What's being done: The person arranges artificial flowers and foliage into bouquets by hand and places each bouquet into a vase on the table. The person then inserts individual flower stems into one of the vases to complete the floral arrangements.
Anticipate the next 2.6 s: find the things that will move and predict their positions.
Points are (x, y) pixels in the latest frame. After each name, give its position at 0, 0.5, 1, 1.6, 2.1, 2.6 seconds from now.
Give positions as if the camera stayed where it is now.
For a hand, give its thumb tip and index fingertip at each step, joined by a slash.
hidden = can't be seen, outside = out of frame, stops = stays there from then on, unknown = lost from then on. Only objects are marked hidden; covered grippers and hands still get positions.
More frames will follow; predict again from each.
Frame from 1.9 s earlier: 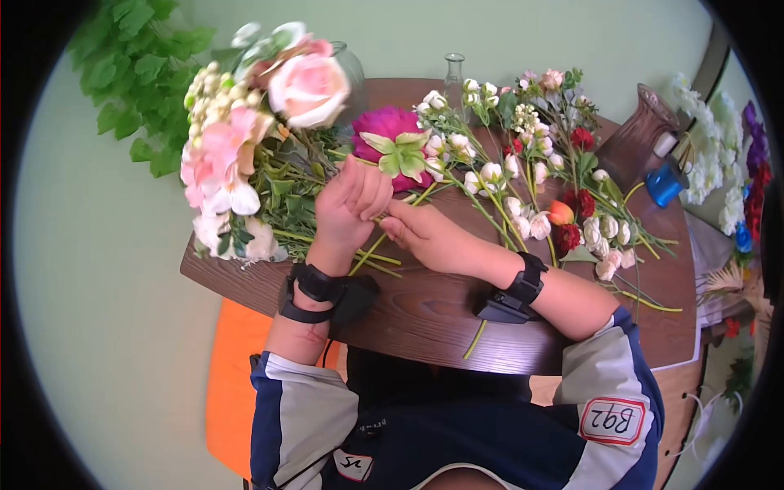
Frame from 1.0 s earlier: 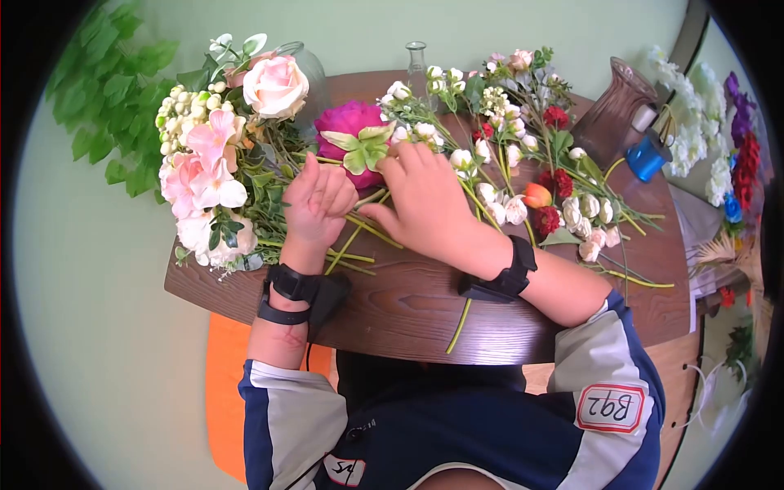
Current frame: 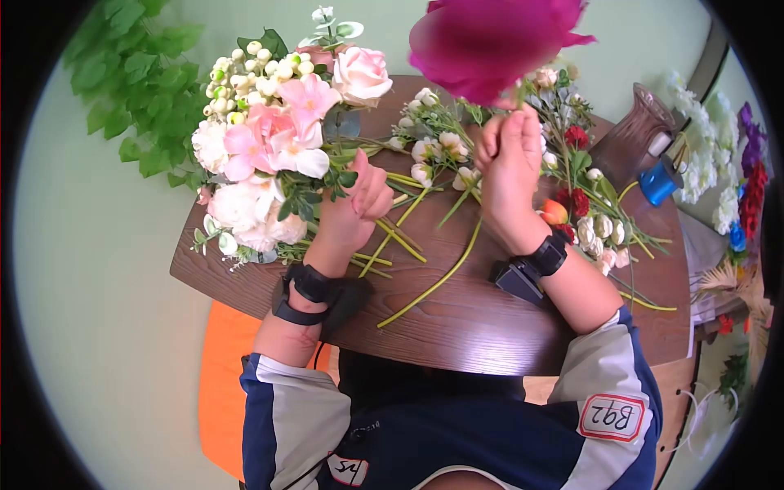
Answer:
pink and white mixed bouquet: (276, 137) hidden hidden (221, 169) (261, 167) (276, 147)
magenta peony stem: (492, 47) (497, 30) (518, 82) (495, 22) (520, 45) (545, 88)
right hand: (514, 112)/(493, 106) (513, 114)/(492, 111) (486, 126)/(472, 131) (542, 75)/(518, 75) (575, 78)/(575, 73) (543, 113)/(548, 108)

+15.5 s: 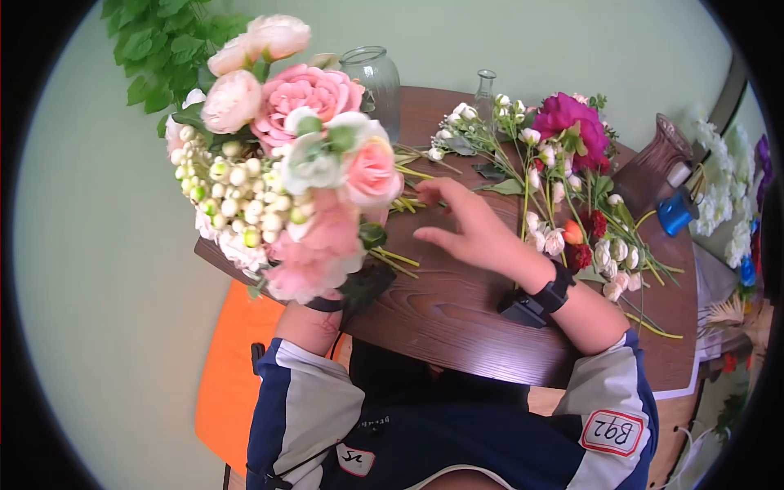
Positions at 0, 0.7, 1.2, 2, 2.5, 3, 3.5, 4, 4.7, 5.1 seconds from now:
pink and white mixed bouquet: hidden (359, 178) (358, 117) (333, 147) (317, 142) (318, 142) (320, 146) (332, 151) (342, 185) (370, 211)
blush three-blossom flower stem: hidden (367, 42) (369, 168) (336, 47) (318, 53) (312, 57) (319, 55) (321, 53) (340, 87) (409, 139)
white rosebud spray with foliage: (478, 129) (478, 129) (478, 129) (478, 129) (478, 129) (478, 129) (477, 131) (480, 68) (654, 43) (634, 60)
right hand: (422, 231)/(426, 197) (425, 236)/(414, 215) (428, 219)/(442, 245) (414, 233)/(425, 255) (422, 219)/(425, 238) (457, 193)/(461, 191) (506, 175)/(516, 167) (516, 139)/(521, 137) (610, 106)/(600, 98) (568, 131)/(575, 133)

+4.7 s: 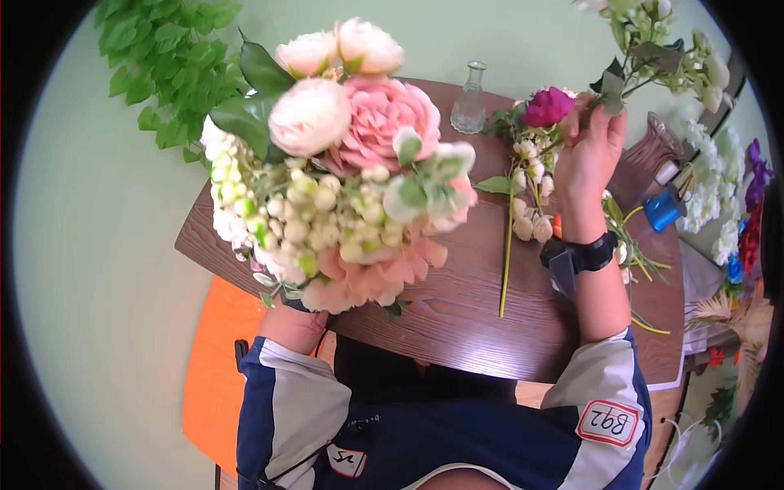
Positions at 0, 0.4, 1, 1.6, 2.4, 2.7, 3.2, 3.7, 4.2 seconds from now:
pink and white mixed bouquet: (331, 178) (359, 204) (379, 260) (379, 220) (395, 228) (415, 248) (417, 251) (415, 231) (418, 234)
blush three-blossom flower stem: (331, 76) (400, 130) (492, 280) (464, 163) (513, 196) (554, 230) (519, 305) (503, 309) hidden
blush three-blossom flower stem: hidden hidden (269, 221) (261, 196) (280, 184) (326, 218) (311, 269) (288, 248) (288, 246)
white rosebud spray with foliage: (655, 47) (638, 63) (479, 153) (454, 62) (502, 97) hidden hidden hidden hidden
left hand: (356, 173)/(358, 194) (352, 174)/(354, 192) (353, 181)/(356, 196) (358, 187)/(361, 199) (356, 202)/(361, 209) (359, 206)/(363, 211) (363, 217)/(367, 221) (368, 217)/(371, 218) (373, 221)/(376, 220)
right hand: (606, 104)/(596, 95) (564, 127)/(572, 130) (511, 186)/(490, 203) (443, 200)/(425, 190) (516, 210)/(497, 190) unknown

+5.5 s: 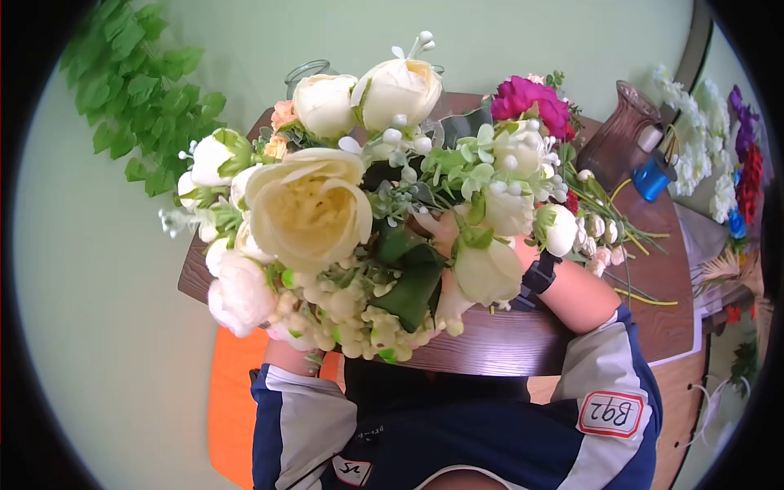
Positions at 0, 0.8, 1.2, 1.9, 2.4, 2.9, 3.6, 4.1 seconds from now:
pink and white mixed bouquet: (368, 227) (372, 228) (273, 181) (376, 215) (403, 189) (469, 154) (438, 189) (449, 214)
magenta peony stem: (533, 104) (533, 104) (533, 104) (533, 104) (533, 104) (533, 104) (540, 119) (688, 78)
blush three-blossom flower stem: hidden hidden (311, 130) hidden hidden (457, 53) (412, 95) (429, 132)
blush three-blossom flower stem: (240, 289) (267, 302) (158, 268) (286, 305) (339, 204) hidden hidden hidden
white rosebud spray with foliage: (374, 165) (383, 179) (247, 78) (386, 156) (417, 113) (546, 139) (518, 153) (537, 172)
left hand: (363, 253)/(366, 246) (365, 266)/(369, 255) (383, 263)/(387, 251) (392, 263)/(397, 250) (387, 263)/(392, 246) (390, 196)/(403, 196) (373, 233)/(383, 220) (373, 189)/(382, 176)
right hand: (433, 263)/(413, 241) (435, 252)/(419, 221) (398, 226)/(393, 200) (451, 241)/(440, 227) (450, 235)/(436, 220) (490, 194)/(478, 175) (531, 175)/(541, 159) (636, 124)/(608, 112)

